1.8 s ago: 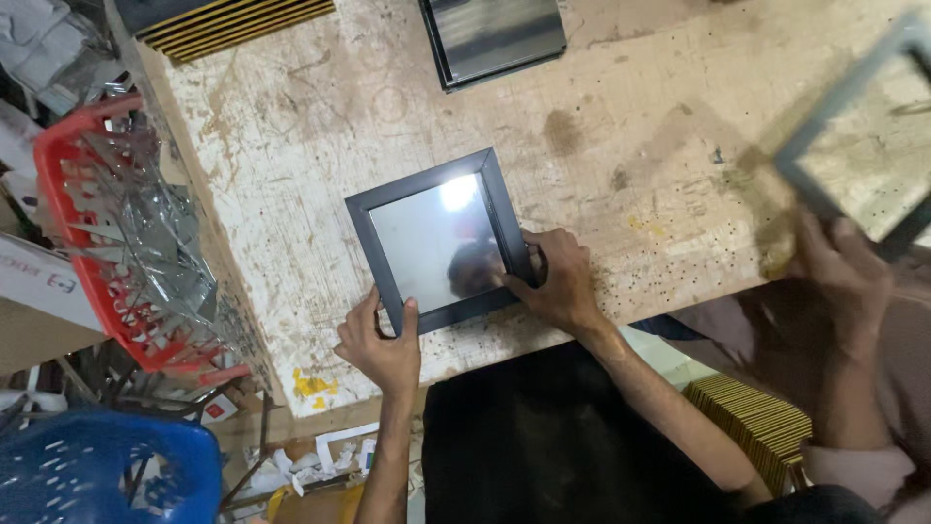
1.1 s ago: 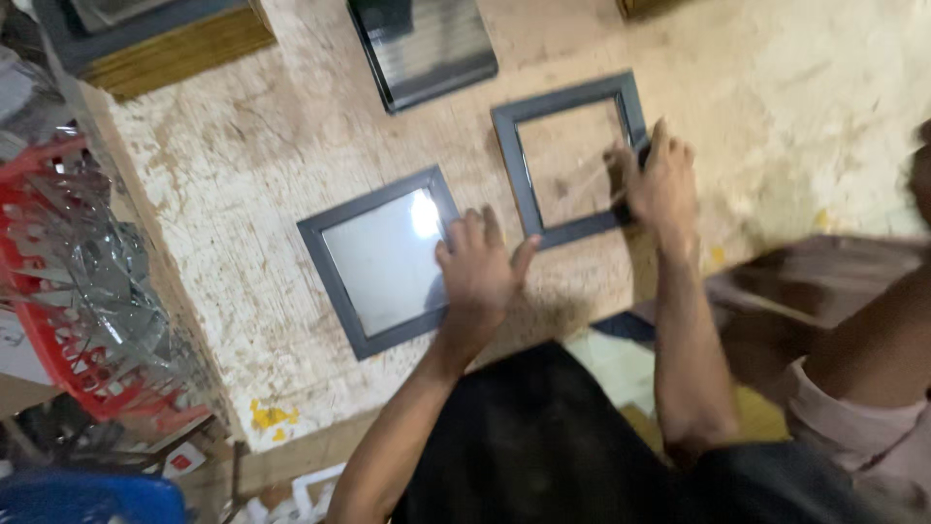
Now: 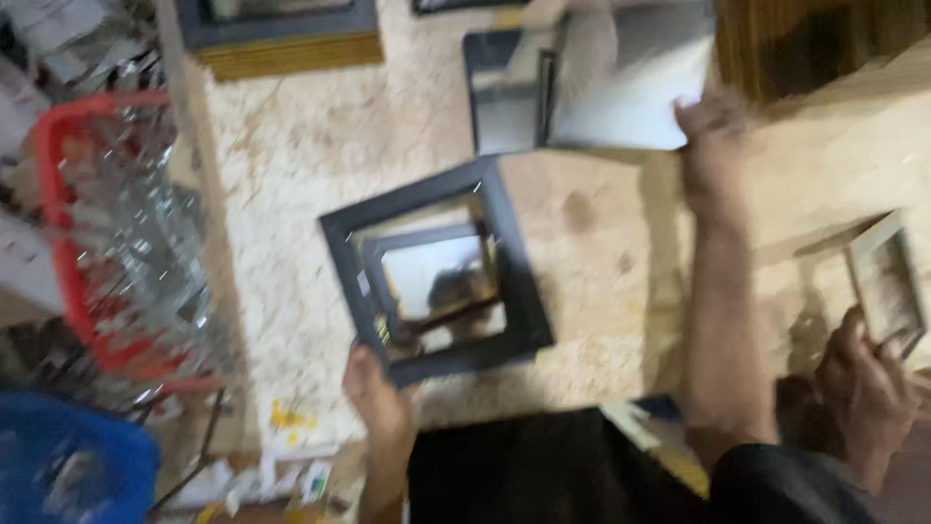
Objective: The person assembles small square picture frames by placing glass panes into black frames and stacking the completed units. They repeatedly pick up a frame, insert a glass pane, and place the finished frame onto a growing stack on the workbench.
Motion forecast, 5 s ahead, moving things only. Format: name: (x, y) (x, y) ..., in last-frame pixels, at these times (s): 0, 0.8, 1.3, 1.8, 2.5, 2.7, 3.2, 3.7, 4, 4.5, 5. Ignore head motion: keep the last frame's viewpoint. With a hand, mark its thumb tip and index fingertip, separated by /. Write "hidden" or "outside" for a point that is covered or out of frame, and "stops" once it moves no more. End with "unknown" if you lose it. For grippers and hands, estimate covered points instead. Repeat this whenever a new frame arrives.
black square frame with glass pane: (433, 287) hidden hidden hidden (449, 317) (448, 293) hidden hidden hidden hidden hidden
black square frame: (436, 272) (462, 310) (458, 317) (451, 304) (454, 346) (448, 310) (225, 44) outside outside stops
square glass pane: (628, 79) (472, 307) (461, 316) (450, 306) (361, 200) (324, 157) (230, 45) outside outside stops
black square frame: hidden hidden hidden hidden hidden hidden hidden hidden hidden (644, 268) (463, 314)
left hand: (361, 349)/(382, 332) (421, 366)/(421, 357) (415, 369)/(406, 357) (414, 370)/(375, 344) (394, 339)/(379, 318) (392, 317)/(389, 302) (173, 136)/(134, 113) (187, 22)/(168, 3) (218, 218)/(196, 205) (323, 343)/(315, 334) unknown
right hand: (678, 90)/(701, 79) (527, 333)/(546, 276) (529, 345)/(541, 316) (516, 342)/(539, 303) (504, 303)/(507, 290) (496, 283)/(496, 268) (354, 100)/(363, 32) (357, 16)/outside (436, 207)/(438, 178) (584, 322)/(602, 305) (616, 293)/(621, 262)

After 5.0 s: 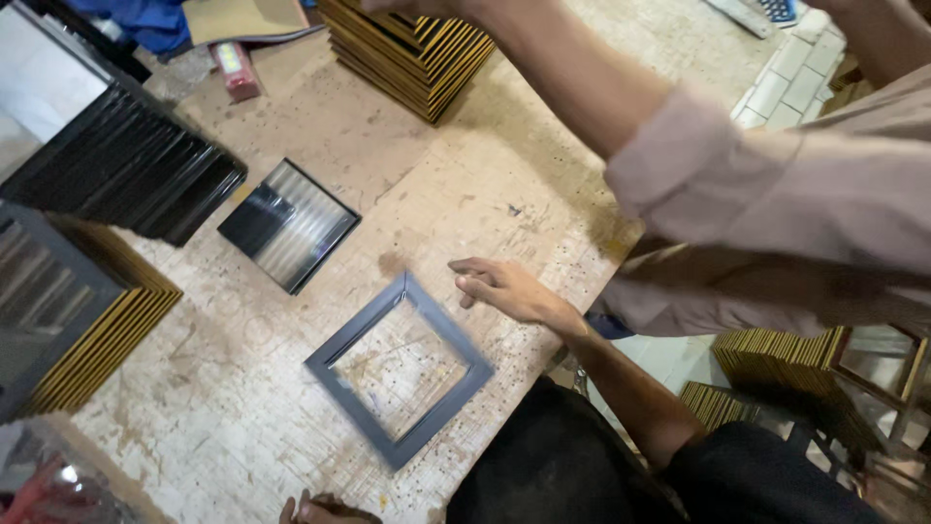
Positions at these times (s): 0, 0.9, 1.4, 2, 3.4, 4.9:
black square frame: (399, 370) (399, 370) (399, 370) (399, 370) (355, 404) (14, 306)
square glass pane: (289, 226) (289, 226) (285, 225) (331, 157) (353, 407) (11, 306)
right hand: (457, 289)/(455, 263) (371, 338)/(380, 231) (323, 221)/(331, 175) (369, 144)/(371, 122) (423, 382)/(406, 335) (177, 328)/(163, 280)

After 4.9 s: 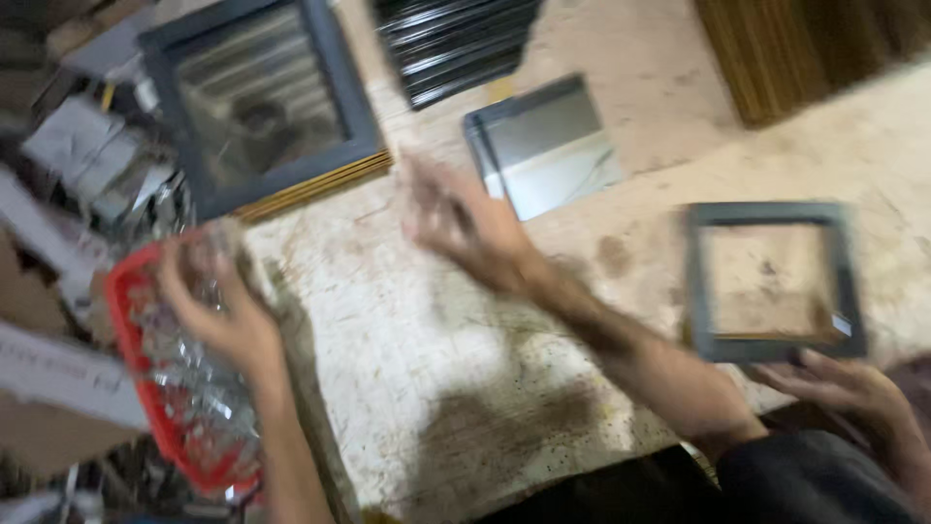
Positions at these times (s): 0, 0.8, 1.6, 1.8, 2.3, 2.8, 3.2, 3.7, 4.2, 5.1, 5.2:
black square frame: (771, 281) (622, 293) (542, 356) (542, 356) (542, 356) (532, 350) (528, 338) (525, 330) (520, 325) (499, 342) (417, 295)
square glass pane: (544, 146) (544, 146) (544, 146) (544, 146) (618, 70) (562, 335) (571, 326) (530, 325) (523, 325) (499, 342) (417, 295)
left hand: (236, 267)/(196, 254) (515, 365)/(479, 329) (454, 407)/(439, 389) (442, 409)/(432, 392) (433, 390)/(423, 376) (473, 388)/(449, 359) (476, 379)/(452, 352) (481, 380)/(462, 349) (483, 381)/(469, 351) (464, 400)/(428, 385) (380, 387)/(356, 372)
right hand: (421, 224)/(418, 159) (731, 244)/(737, 212) (610, 137)/(629, 106) (579, 145)/(614, 104) (649, 105)/(660, 85) (618, 344)/(622, 294) (630, 350)/(636, 308) (591, 352)/(596, 309) (579, 363)/(582, 323) (579, 365)/(580, 299) (524, 313)/(521, 256)

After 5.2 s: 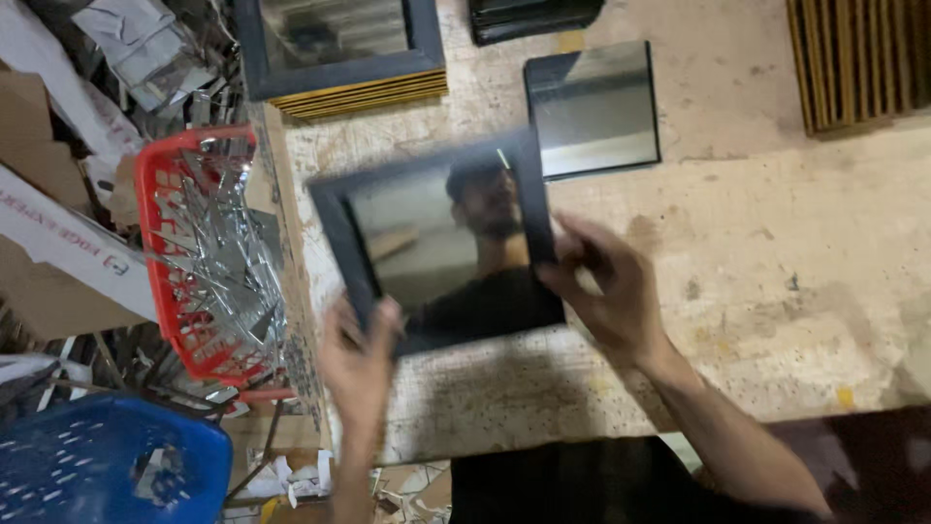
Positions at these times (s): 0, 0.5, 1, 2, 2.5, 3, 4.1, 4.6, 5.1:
black square frame: (439, 240) (311, 9) (311, 9) (311, 9) hidden hidden hidden hidden hidden
square glass pane: (439, 240) (312, 6) (312, 6) (312, 6) hidden hidden hidden hidden hidden
black square frame: outside outside (717, 264) (496, 310) (501, 309) (517, 300) (506, 304) stops
square glass pane: (594, 109) (594, 109) (594, 109) (594, 109) (693, 135) (523, 301) (511, 307) stops
left hand: (388, 314)/(367, 296) (250, 88)/(214, 53) unknown
right hand: (547, 273)/(559, 215) (425, 98)/(439, 55) (807, 275)/(847, 256) (643, 221)/(657, 206) (757, 140)/(769, 128) (576, 337)/(591, 292) (556, 348)/(569, 315) stops

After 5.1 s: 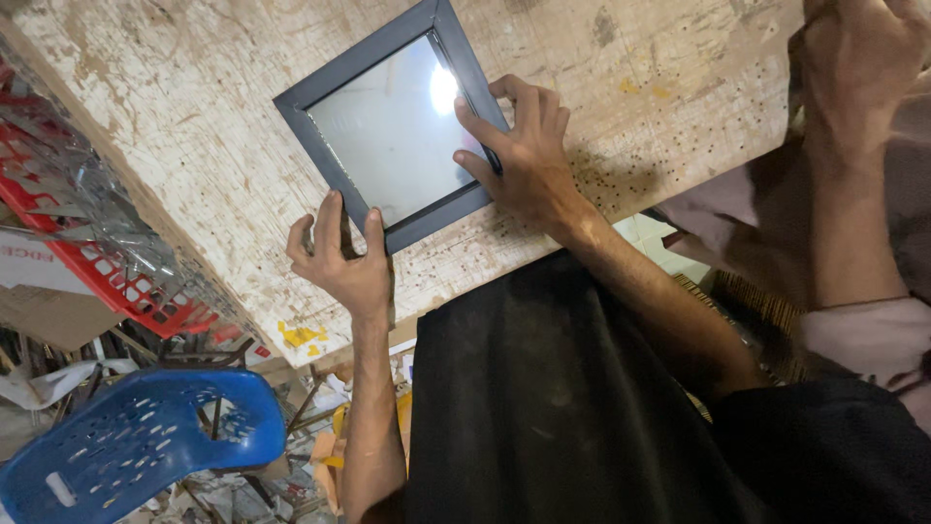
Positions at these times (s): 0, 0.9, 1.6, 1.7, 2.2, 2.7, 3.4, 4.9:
black square frame: (393, 128) (395, 128) outside outside stops
square glass pane: (393, 128) (391, 128) outside outside stops
black square frame: hidden hidden hidden hidden outside outside outside (600, 9)
left hand: (376, 216)/(338, 195) (364, 195)/(313, 183) outside outside (332, 195)/(312, 183) (347, 198)/(327, 185) (351, 197)/(335, 181) (451, 129)/(414, 81)
right hand: (461, 159)/(460, 108) (469, 129)/(487, 39) outside outside (564, 48)/(510, 46) (599, 79)/(537, 56) (598, 120)/(577, 84) (724, 47)/(717, 28)

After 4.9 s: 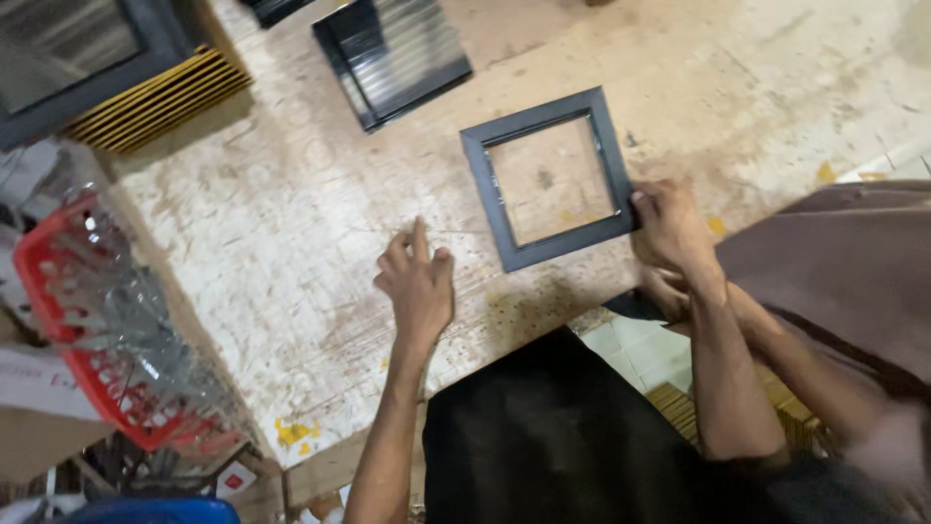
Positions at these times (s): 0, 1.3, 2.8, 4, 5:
black square frame: (550, 178) (401, 255) (415, 250) (105, 81) (97, 24)
square glass pane: (393, 58) (455, 203) (415, 251) (105, 78) (90, 22)
left hand: (445, 258)/(417, 225) (362, 301)/(335, 283) (386, 293)/(373, 274) outside (375, 314)/(362, 299)
right hand: (638, 201)/(631, 189) (519, 200)/(521, 187) (459, 245)/(459, 235) unknown

